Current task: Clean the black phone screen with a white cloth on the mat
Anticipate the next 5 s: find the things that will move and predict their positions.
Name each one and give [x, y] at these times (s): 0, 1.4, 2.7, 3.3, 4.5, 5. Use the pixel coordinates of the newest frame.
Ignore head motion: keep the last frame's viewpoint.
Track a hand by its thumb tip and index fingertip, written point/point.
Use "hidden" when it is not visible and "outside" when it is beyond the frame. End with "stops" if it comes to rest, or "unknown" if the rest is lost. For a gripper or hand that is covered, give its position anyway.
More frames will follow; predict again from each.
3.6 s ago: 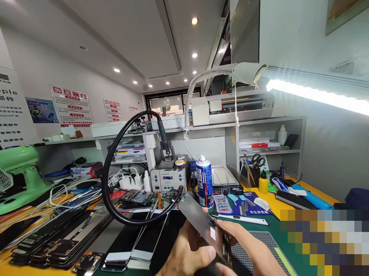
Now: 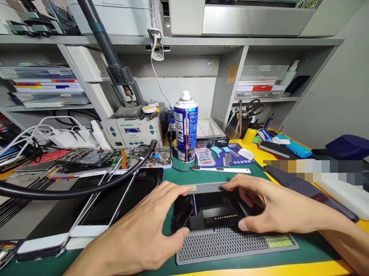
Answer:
black phone screen: [211, 210] [211, 212] [210, 209] [211, 214] [211, 214] [211, 219]
left hand: [183, 228]/[195, 190] [187, 232]/[197, 197] [189, 229]/[198, 206] [189, 232]/[200, 205] [178, 237]/[188, 199] unknown
right hand: [240, 228]/[225, 191] [239, 226]/[234, 199] [248, 232]/[232, 242] [233, 234]/[213, 192] [231, 230]/[208, 195] [240, 182]/[230, 168]

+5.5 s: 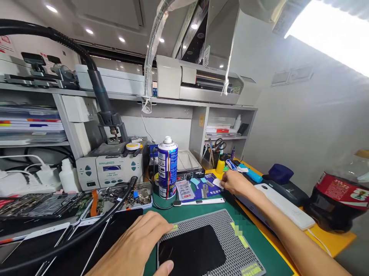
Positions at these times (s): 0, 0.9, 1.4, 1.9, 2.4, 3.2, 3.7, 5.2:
white cloth: [219, 183] [182, 240] [178, 233] [179, 230] [176, 235] [183, 230] [176, 258] [175, 232]
left hand: [160, 258]/[170, 225] [175, 227]/[175, 243] [174, 227]/[171, 243] [173, 238]/[173, 245] [175, 232]/[178, 235] [173, 225]/[168, 241] [180, 233]/[174, 258] [176, 221]/[176, 238]
right hand: [216, 180]/[217, 177] [183, 225]/[187, 238] [178, 216]/[191, 235] [180, 212]/[189, 231] [174, 229]/[170, 232] [188, 209]/[188, 208] [183, 226]/[184, 221] [180, 228]/[184, 236]

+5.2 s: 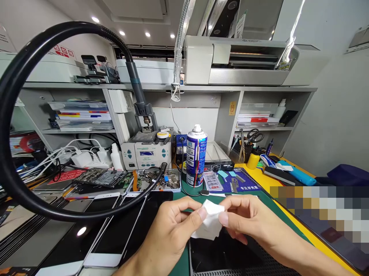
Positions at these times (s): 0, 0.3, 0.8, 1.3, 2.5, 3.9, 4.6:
white cloth: [210, 219] [212, 223] [207, 224] [209, 222] [223, 232] [215, 229] [216, 250]
left hand: [212, 209]/[211, 225] [216, 219]/[216, 232] [211, 210]/[210, 223] [212, 213]/[206, 223] [225, 246]/[222, 246] [202, 220]/[214, 228] [191, 212]/[196, 207]
right hand: [217, 217]/[218, 225] [211, 220]/[217, 229] [214, 235]/[216, 232] [212, 228]/[216, 231] [223, 206]/[225, 218] [222, 210]/[212, 215] [216, 244]/[218, 245]

